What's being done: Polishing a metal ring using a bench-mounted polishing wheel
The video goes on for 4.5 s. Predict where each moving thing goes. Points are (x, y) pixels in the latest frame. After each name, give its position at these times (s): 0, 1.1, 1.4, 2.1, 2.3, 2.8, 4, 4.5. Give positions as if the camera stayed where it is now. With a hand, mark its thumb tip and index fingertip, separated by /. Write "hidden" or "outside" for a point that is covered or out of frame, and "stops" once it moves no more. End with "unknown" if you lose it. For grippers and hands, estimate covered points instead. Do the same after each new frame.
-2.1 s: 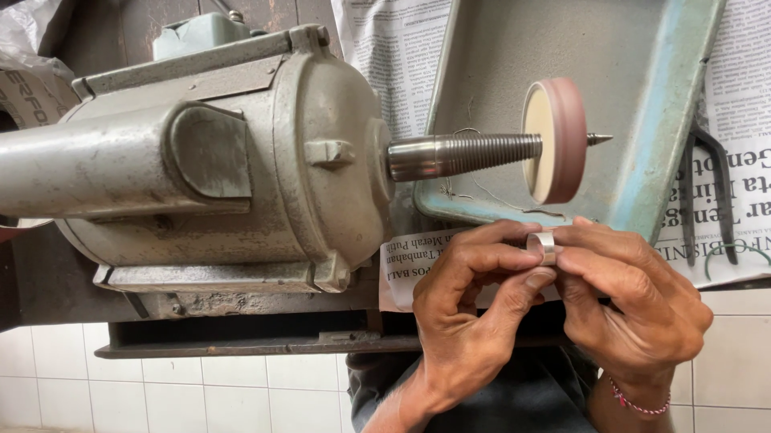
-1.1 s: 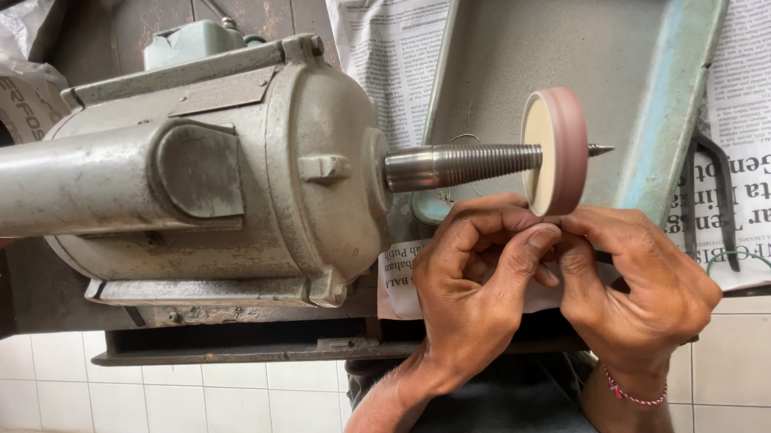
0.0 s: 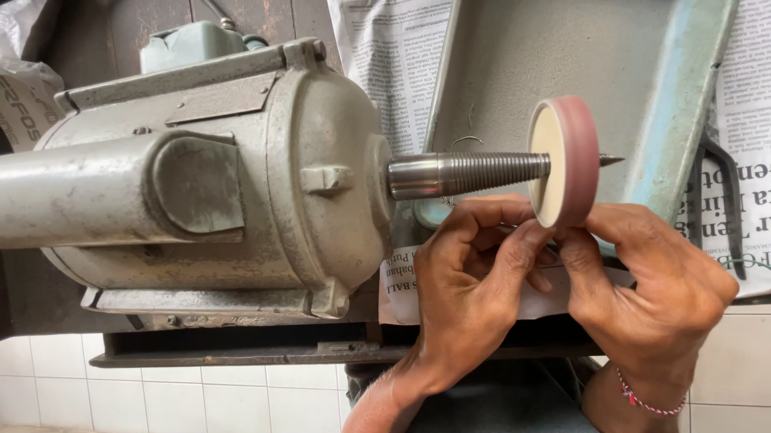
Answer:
silver metal ring: hidden (549, 249) (553, 230) (555, 230) (556, 230) (550, 230) hidden (549, 231)
left hand: (537, 227)/(529, 221) (546, 276)/(541, 262) (542, 244)/(536, 240) (538, 232)/(531, 219) (542, 246)/(542, 235) (540, 242)/(534, 241) (532, 222)/(532, 221) (534, 242)/(534, 241)
right hand: (580, 215)/(570, 218) (581, 260)/(570, 256) (584, 224)/(572, 231) (574, 210)/(574, 223) (579, 223)/(578, 231) (578, 224)/(573, 232) (571, 211)/(572, 224) (584, 229)/(577, 235)

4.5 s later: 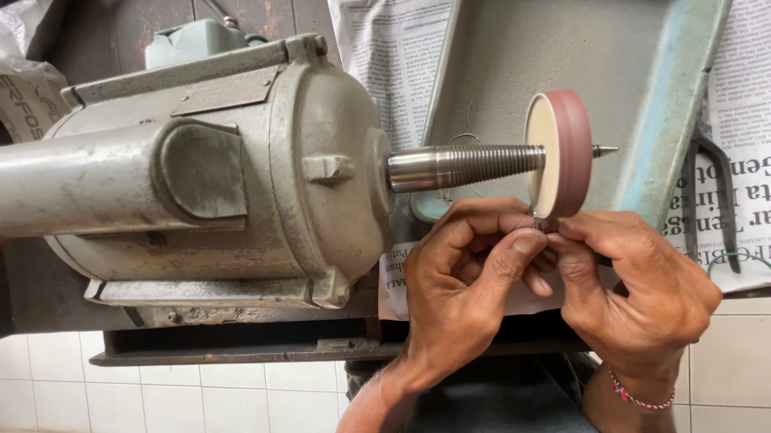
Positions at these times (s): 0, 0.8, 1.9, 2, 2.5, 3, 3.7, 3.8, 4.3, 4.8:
silver metal ring: (545, 224) (546, 235) (539, 228) (540, 222) (550, 224) (545, 225) (540, 225) (538, 222) (540, 221) (531, 208)
left hand: (530, 234)/(531, 233) (531, 256)/(530, 245) (540, 252)/(535, 239) (539, 245)/(538, 228) (547, 237)/(542, 230) (541, 228)/(536, 231) (540, 249)/(534, 234) (535, 249)/(532, 234) (540, 243)/(535, 234) (532, 228)/(529, 225)
right hand: (579, 223)/(573, 229) (569, 246)/(570, 235) (564, 240)/(560, 236) (567, 231)/(559, 226) (579, 221)/(569, 228) (577, 213)/(567, 223) (573, 226)/(556, 232) (572, 224)/(556, 232) (580, 220)/(560, 226) (568, 213)/(558, 219)

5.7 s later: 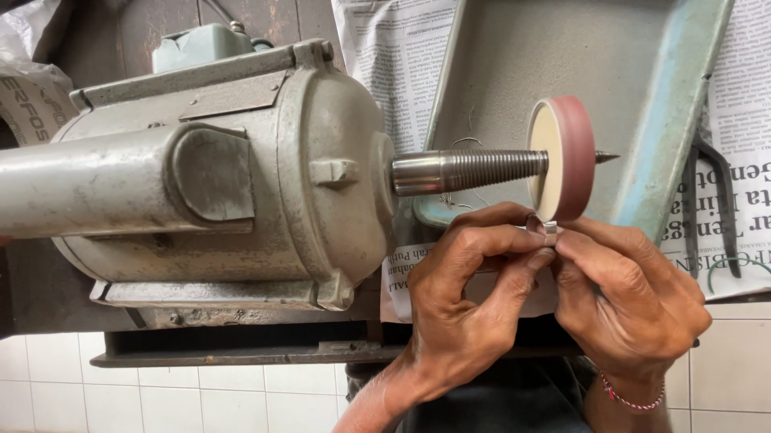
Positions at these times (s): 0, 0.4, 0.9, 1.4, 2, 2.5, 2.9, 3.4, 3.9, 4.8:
silver metal ring: (545, 229) (549, 229) (537, 217) (532, 216) (545, 282) (540, 230) (541, 226) (535, 217) stops
left hand: (543, 253)/(538, 240) (543, 246)/(539, 232) (537, 239)/(532, 224) (530, 237)/(521, 228) (540, 306)/(535, 262) (540, 253)/(530, 214) (545, 242)/(534, 214) (542, 234)/(533, 215) (541, 248)/(529, 216) (549, 239)/(535, 208)
right hand: (571, 228)/(559, 235) (582, 230)/(565, 234) (580, 216)/(565, 228) (567, 226)/(556, 229) (551, 286)/(557, 285) (560, 237)/(554, 236) (566, 229)/(559, 228) (573, 221)/(559, 231) (563, 229)/(553, 233) (567, 227)/(562, 230)

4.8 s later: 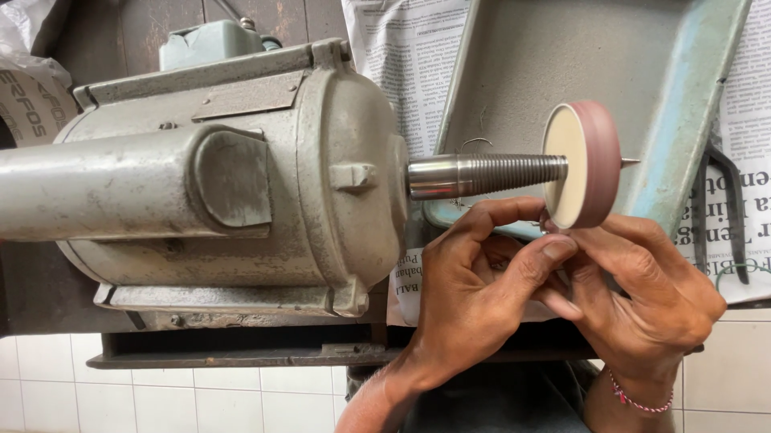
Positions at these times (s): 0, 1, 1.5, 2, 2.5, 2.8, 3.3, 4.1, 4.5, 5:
silver metal ring: (548, 224) (543, 215) (551, 226) (551, 229) (542, 218) (538, 211) (561, 262) (547, 222) (545, 216) (542, 211)
left hand: (565, 244)/(549, 212) (559, 233)/(546, 211) (560, 245)/(545, 211) (559, 251)/(545, 213) (554, 238)/(542, 207) (552, 230)/(540, 211) (556, 282)/(556, 241) (562, 243)/(550, 209) (562, 237)/(550, 206) (557, 233)/(546, 208)
right hand: (580, 231)/(575, 234) (586, 222)/(572, 228) (572, 233)/(573, 234) (559, 243)/(570, 237) (566, 219)/(564, 230) (589, 219)/(575, 241) (573, 270)/(570, 269) (589, 224)/(577, 236) (591, 223)/(581, 240) (587, 213)/(574, 230)

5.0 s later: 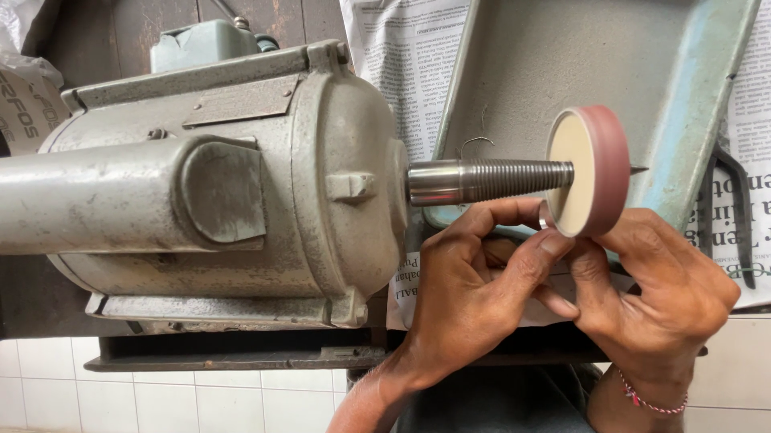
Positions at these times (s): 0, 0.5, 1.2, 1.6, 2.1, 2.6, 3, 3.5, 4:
silver metal ring: (546, 216) (549, 229) (546, 223) (552, 227) (586, 293) (582, 281) (565, 242) (564, 237) (557, 234)
left hand: (562, 240)/(550, 214) (559, 257)/(556, 211) (556, 248)/(553, 214) (559, 249)/(553, 229) (577, 326)/(571, 273) (569, 298)/(580, 259) (554, 256)/(556, 225) (548, 247)/(551, 222) (545, 248)/(554, 228)
right hand: (592, 218)/(579, 235) (585, 229)/(577, 243) (590, 220)/(583, 234) (589, 220)/(596, 235) (611, 324)/(605, 300) (603, 297)/(600, 290) (585, 243)/(585, 248) (589, 232)/(590, 245) (581, 231)/(584, 240)

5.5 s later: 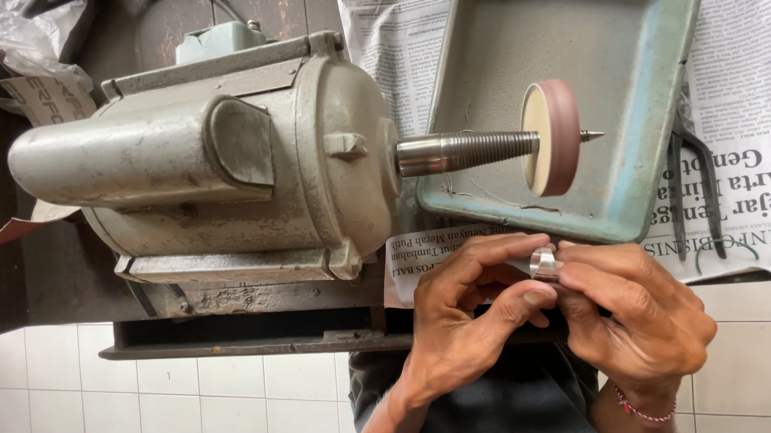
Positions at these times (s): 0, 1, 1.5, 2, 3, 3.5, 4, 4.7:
silver metal ring: (545, 263) (532, 269) (530, 265) (524, 262) (520, 261) (526, 259) (516, 261) (534, 255)
left hand: (544, 290)/(539, 244) (531, 294)/(518, 256) (531, 290)/(502, 235) (529, 287)/(503, 244) (513, 276)/(519, 241) (521, 282)/(521, 265) (508, 267)/(506, 245) (527, 273)/(527, 234)
right hand: (563, 276)/(560, 268) (540, 271)/(541, 277) (542, 274)/(541, 273) (540, 275)/(539, 268) (546, 283)/(550, 271) (550, 268)/(560, 254) (534, 274)/(544, 255) (537, 270)/(545, 260)

